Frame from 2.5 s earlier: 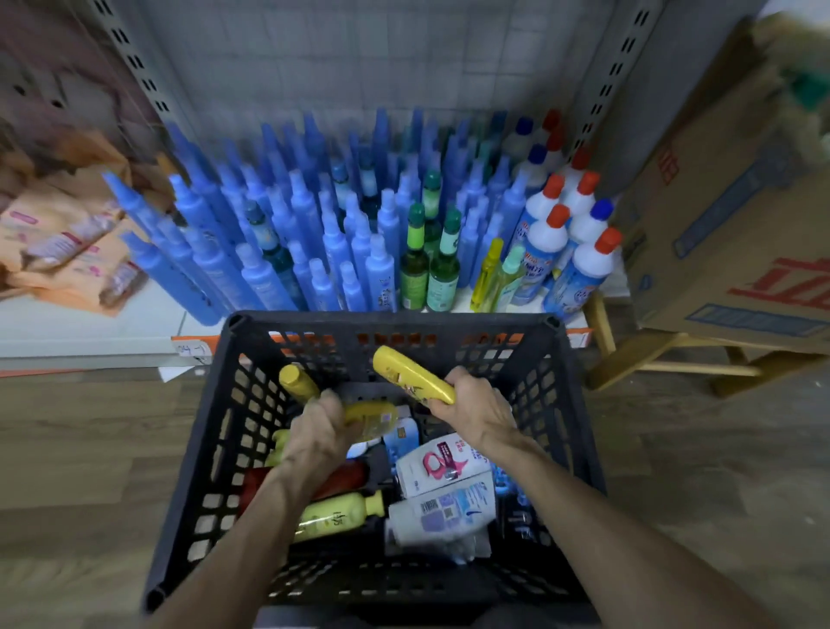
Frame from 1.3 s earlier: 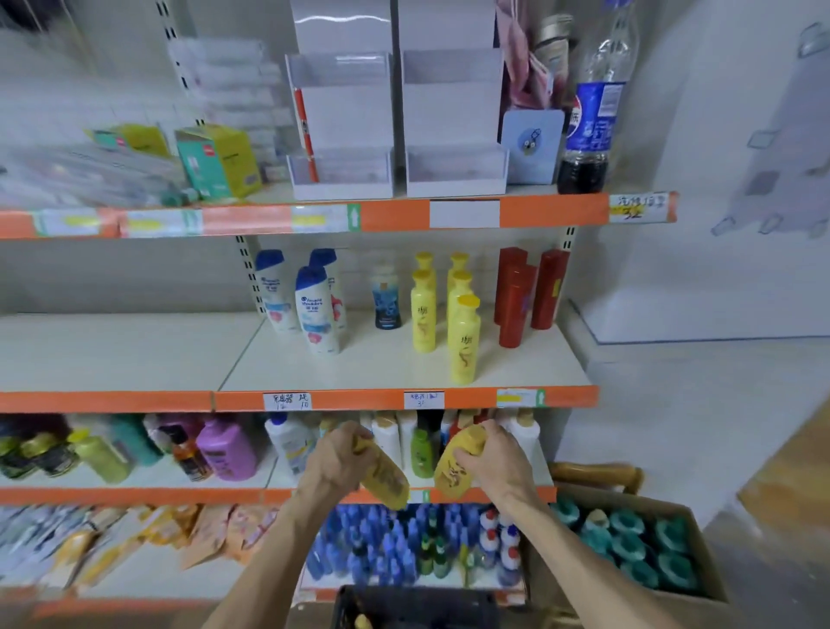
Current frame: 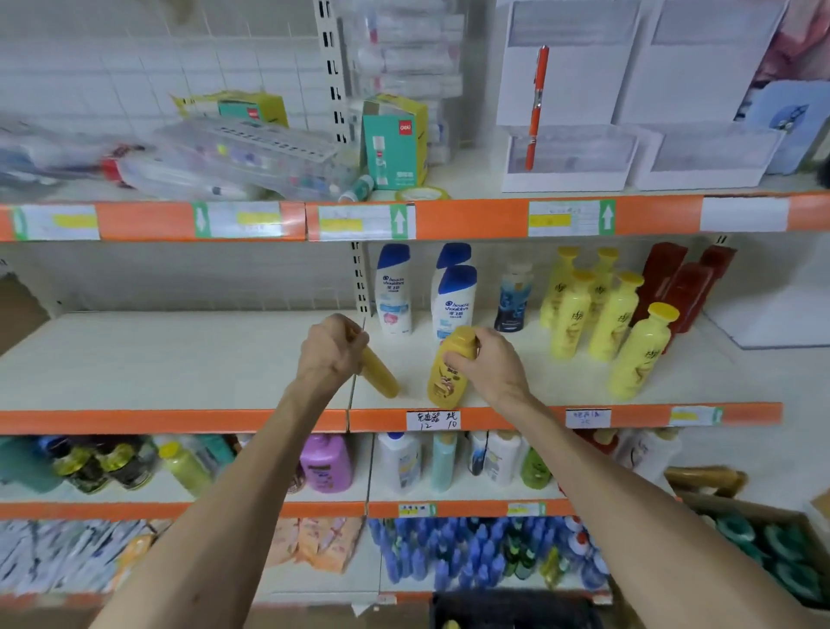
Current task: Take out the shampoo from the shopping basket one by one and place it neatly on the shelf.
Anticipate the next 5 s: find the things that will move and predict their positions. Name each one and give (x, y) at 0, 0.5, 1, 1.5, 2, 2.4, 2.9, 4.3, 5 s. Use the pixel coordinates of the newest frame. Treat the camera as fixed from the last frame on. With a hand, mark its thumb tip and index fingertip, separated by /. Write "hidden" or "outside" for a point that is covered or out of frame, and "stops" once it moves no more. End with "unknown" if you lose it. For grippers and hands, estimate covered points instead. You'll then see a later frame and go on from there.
small golden-yellow shampoo bottle: (373, 368) (330, 358) (329, 348) (313, 319) (303, 306) (302, 302) stops
small golden-yellow shampoo bottle: (451, 368) (384, 355) (378, 348) (355, 307) (346, 301) stops
left hand: (360, 332)/(358, 333) (332, 343)/(324, 334) (335, 349)/(327, 331) (320, 318)/(309, 300) (306, 302)/(294, 286) (304, 301)/(296, 284) (301, 296)/(295, 279) (384, 410)/(387, 408) (619, 526)/(611, 501)
right hand: (444, 355)/(462, 339) (372, 342)/(392, 328) (365, 341)/(380, 326) (346, 298)/(360, 287) (335, 294)/(351, 280) (331, 292)/(346, 283) (332, 292)/(346, 277) (481, 424)/(482, 411) (717, 536)/(706, 522)

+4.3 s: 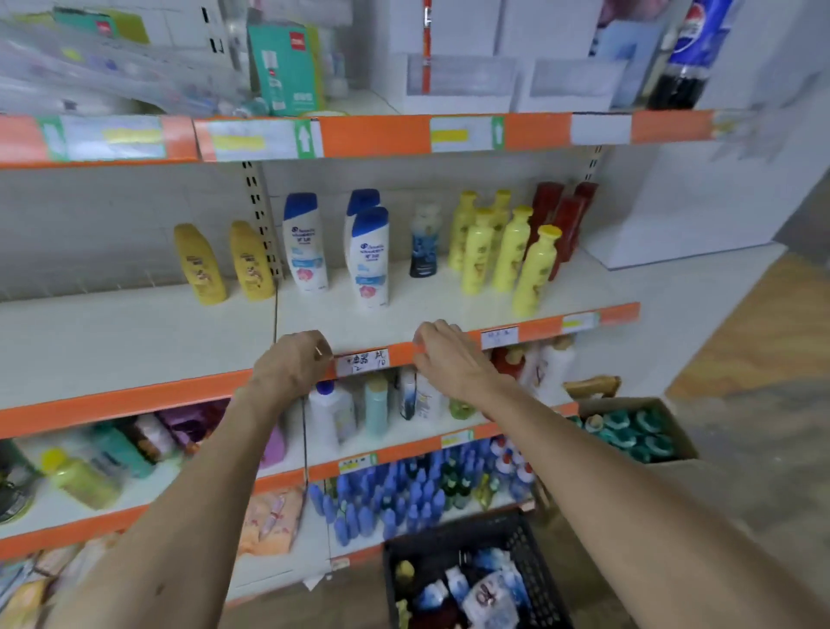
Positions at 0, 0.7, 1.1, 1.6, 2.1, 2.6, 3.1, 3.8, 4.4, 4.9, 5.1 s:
dark red shampoo bottle: (438, 619) (438, 619) (438, 619) (438, 619) (438, 619) (438, 619) (438, 619) (438, 619) (441, 622) (456, 582) (489, 563)
pale yellow shampoo bottle with yellow cap: hidden outside outside outside outside outside outside outside outside (501, 602) (542, 563)
left hand: (322, 357)/(325, 355) (549, 405)/(540, 389) (561, 361)/(532, 305) (551, 423)/(517, 380) (486, 562)/(463, 531) (450, 608)/(436, 589) outside/(416, 623) outside/(421, 608) outside/(423, 613) (465, 587)/(446, 575) (500, 558)/(487, 547)
right hand: (420, 351)/(419, 340) (620, 395)/(610, 389) (601, 343)/(598, 310) (552, 397)/(549, 363) (504, 535)/(503, 511) (483, 583)/(484, 563) outside/(462, 626) outside outside (499, 594)/(500, 575) (537, 556)/(540, 538)

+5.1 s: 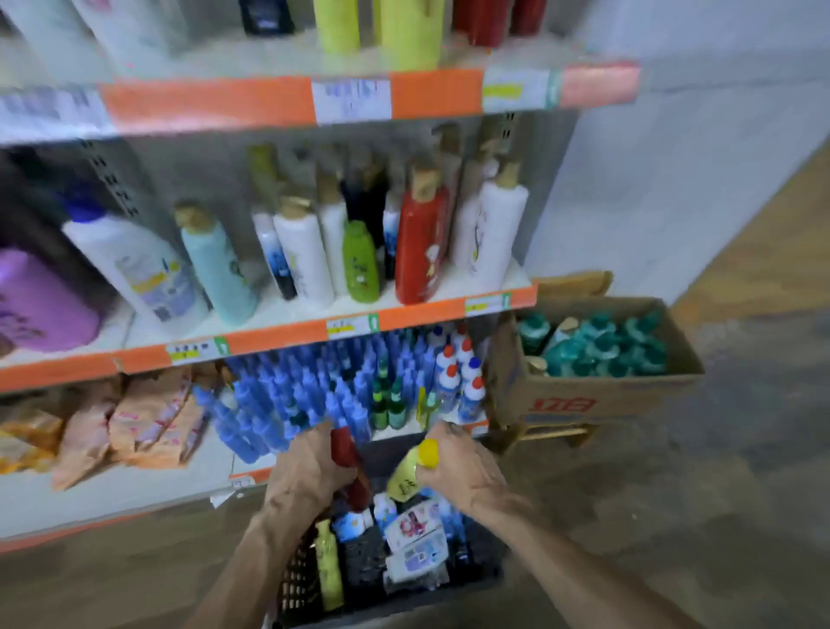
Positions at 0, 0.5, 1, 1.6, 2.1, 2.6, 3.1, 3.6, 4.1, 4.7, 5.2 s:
dark red shampoo bottle: (350, 469) (380, 81) outside outside outside outside outside outside outside outside outside
pale yellow shampoo bottle with yellow cap: (411, 472) outside outside outside outside outside outside outside stops
left hand: (352, 463)/(335, 446) outside outside outside outside outside outside outside outside outside outside
right hand: (415, 463)/(430, 440) outside outside outside outside outside outside outside outside outside outside

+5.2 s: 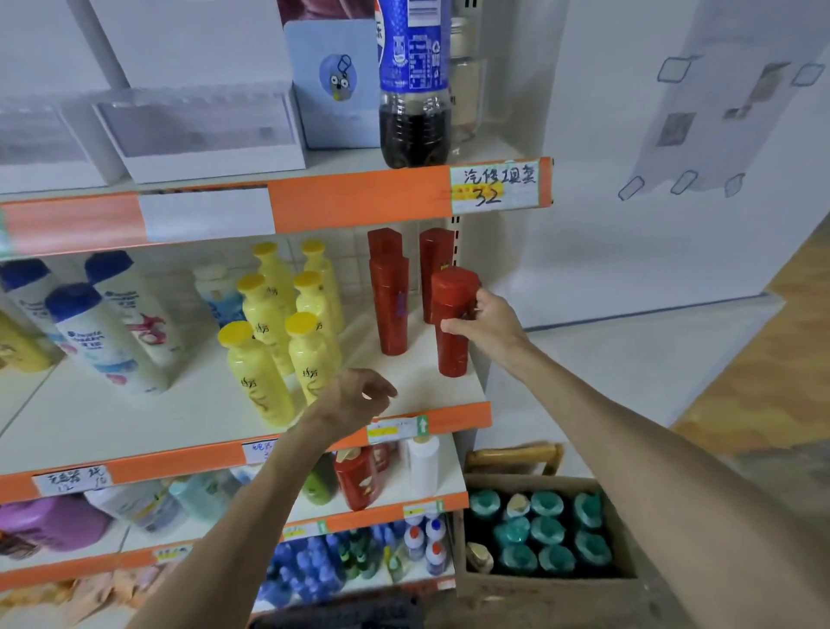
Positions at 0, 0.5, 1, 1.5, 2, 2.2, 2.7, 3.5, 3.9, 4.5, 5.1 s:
dark red shampoo bottle: (453, 322) (443, 306) (439, 305) (440, 306) (440, 303) (440, 303) (442, 304) (459, 294) stops
left hand: (382, 398)/(392, 398) (374, 388)/(386, 382) (393, 386)/(388, 347) (416, 379)/(393, 331) (417, 389)/(404, 346) (417, 390)/(404, 348) (416, 392)/(403, 349) (328, 490)/(345, 439) outside/(143, 557) outside outside
right hand: (441, 327)/(448, 304) (430, 305)/(437, 288) (428, 301)/(433, 284) (430, 302)/(434, 287) (427, 301)/(433, 286) (430, 299)/(437, 285) (430, 302)/(440, 285) (405, 454)/(416, 439) (227, 583)/(246, 558) outside outside

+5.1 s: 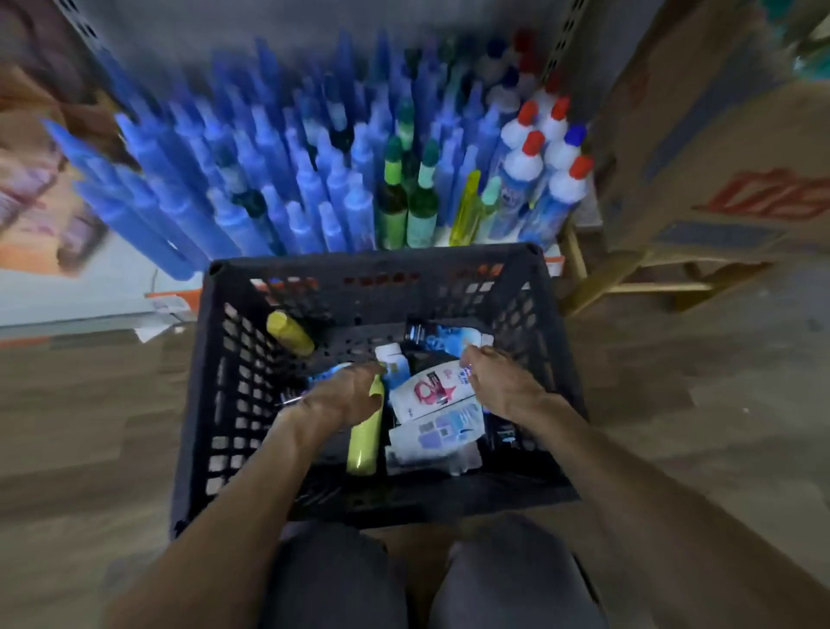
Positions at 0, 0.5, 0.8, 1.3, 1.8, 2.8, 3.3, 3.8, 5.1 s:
blue and white bottle with white cap: (447, 338) (447, 338) (447, 338) (440, 340) (432, 328) hidden hidden hidden hidden
left hand: (379, 392)/(383, 359) (409, 386)/(412, 363) (391, 384)/(402, 366) (335, 383)/(335, 354) (344, 382)/(322, 363) unknown
right hand: (483, 373)/(465, 360) (479, 367)/(470, 339) (474, 358)/(466, 336) (453, 351)/(452, 326) (438, 343)/(451, 317) unknown

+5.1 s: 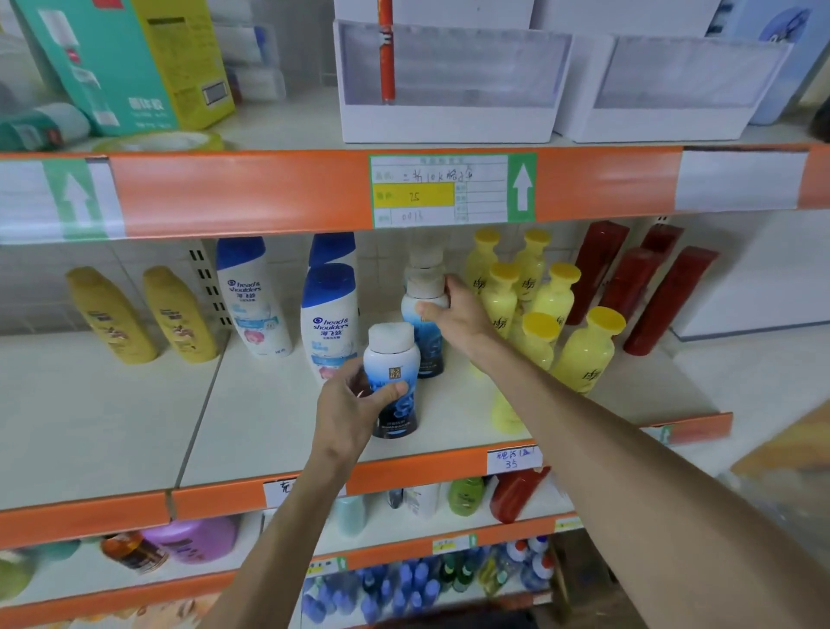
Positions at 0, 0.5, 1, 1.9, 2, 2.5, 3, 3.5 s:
blue and white bottle with white cap: (392, 380) (403, 376) (390, 384) (370, 388) (369, 389) (370, 388) (388, 385) (428, 359)
blue and white bottle with white cap: (424, 324) (430, 324) (431, 316) (431, 319) (432, 320) (430, 318) (459, 313) (459, 313)
left hand: (403, 385)/(388, 358) (413, 383)/(399, 354) (398, 398)/(386, 368) (379, 397)/(367, 370) (379, 398)/(367, 372) (378, 397)/(365, 369) (399, 392)/(386, 366) (437, 367)/(423, 347)
right hand: (420, 304)/(428, 286) (427, 298)/(430, 275) (428, 293)/(429, 272) (431, 288)/(433, 269) (426, 292)/(432, 267) (427, 290)/(426, 267) (464, 339)/(452, 320) (512, 486)/(502, 484)

